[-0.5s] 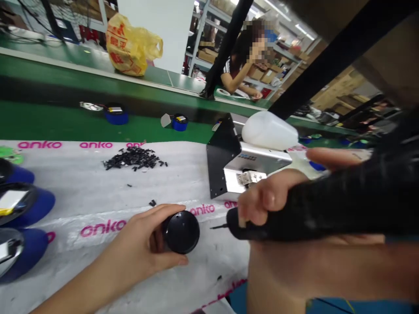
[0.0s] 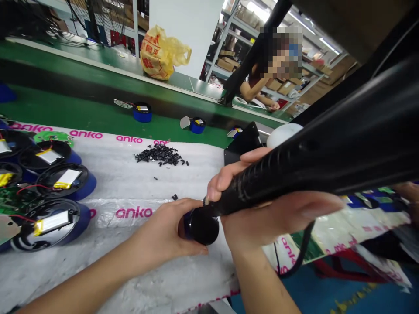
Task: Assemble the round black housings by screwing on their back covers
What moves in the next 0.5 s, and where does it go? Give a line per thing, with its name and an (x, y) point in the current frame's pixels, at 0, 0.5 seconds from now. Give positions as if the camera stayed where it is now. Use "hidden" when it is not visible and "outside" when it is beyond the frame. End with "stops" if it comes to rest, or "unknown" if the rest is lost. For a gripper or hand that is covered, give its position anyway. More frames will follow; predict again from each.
black electric screwdriver: (314, 157) (339, 128)

